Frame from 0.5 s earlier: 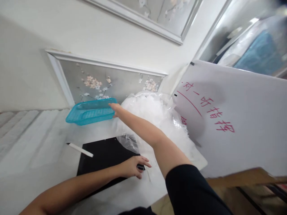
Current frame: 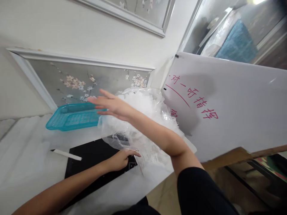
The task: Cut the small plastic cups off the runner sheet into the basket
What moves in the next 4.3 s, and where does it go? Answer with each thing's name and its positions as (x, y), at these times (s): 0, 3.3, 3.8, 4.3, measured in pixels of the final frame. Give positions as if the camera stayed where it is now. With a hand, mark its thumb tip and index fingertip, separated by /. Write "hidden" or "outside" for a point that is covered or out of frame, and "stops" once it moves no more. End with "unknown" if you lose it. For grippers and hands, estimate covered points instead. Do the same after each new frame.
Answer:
clear plastic bag of white pieces: (132, 113) hidden (127, 101) (128, 98)

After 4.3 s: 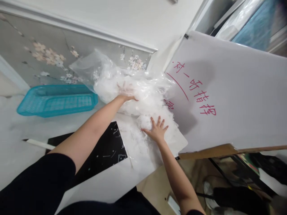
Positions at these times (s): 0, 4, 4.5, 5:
clear plastic bag of white pieces: (122, 84) (132, 93) stops
white craft knife: (39, 144) (87, 147) (113, 147) (107, 134)
translucent runner sheet of cups: hidden outside (66, 182) (71, 173)
right hand: (143, 129)/(152, 117) (80, 163)/(87, 147) (108, 155)/(117, 145) (112, 131)/(111, 129)

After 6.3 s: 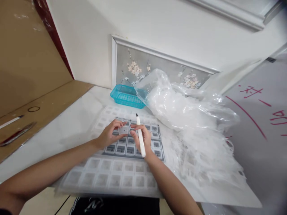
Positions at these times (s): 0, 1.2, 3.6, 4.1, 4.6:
white craft knife: (140, 136) (140, 132) (176, 40) (236, 66) (148, 137)
translucent runner sheet of cups: (120, 152) (120, 152) (91, 70) hidden (111, 156)
small translucent plastic cup: (124, 130) (128, 128) hidden hidden (126, 95)
right hand: (132, 132)/(134, 130) (133, 129)/(135, 131) (157, 37)/(167, 28) (193, 73)/(220, 54) (144, 135)/(143, 135)

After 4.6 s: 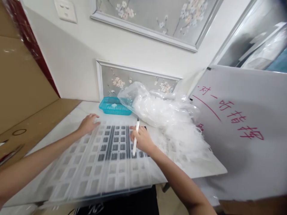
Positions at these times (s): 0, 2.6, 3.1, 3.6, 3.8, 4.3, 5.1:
clear plastic bag of white pieces: (155, 107) (163, 105) (162, 107) (160, 105) stops
white craft knife: (136, 137) (129, 132) stops
translucent runner sheet of cups: (105, 158) (115, 147) (115, 147) (111, 150) (110, 149) (111, 150) (113, 151)
right hand: (131, 134)/(131, 135) (139, 101)/(147, 97) (134, 100)/(138, 99) (99, 118)/(100, 120) (100, 119)/(100, 120) (109, 111)/(105, 116) (96, 125)/(97, 128)

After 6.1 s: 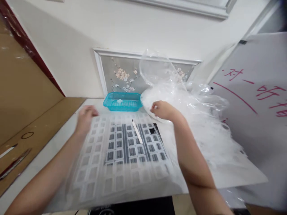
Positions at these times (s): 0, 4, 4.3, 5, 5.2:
right hand: (152, 111)/(153, 112) (99, 133)/(99, 135) (104, 125)/(105, 128) (96, 140)/(100, 141) (96, 140)/(100, 141)

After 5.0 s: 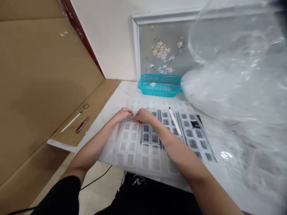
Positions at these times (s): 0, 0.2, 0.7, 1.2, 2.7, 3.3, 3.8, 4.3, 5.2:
left hand: (133, 115)/(133, 116) (132, 115)/(131, 116) (115, 101)/(108, 106) (131, 123)/(131, 123) (130, 123)/(127, 124) (129, 125)/(127, 126) (115, 102)/(110, 105) (132, 129)/(132, 129) (127, 109)/(125, 110)
right hand: (132, 121)/(136, 122) (132, 121)/(136, 123) (132, 123)/(134, 123) (134, 123)/(134, 125) (133, 106)/(139, 110) (130, 122)/(131, 122) (135, 108)/(136, 112) (136, 106)/(143, 108) (135, 108)/(142, 110)

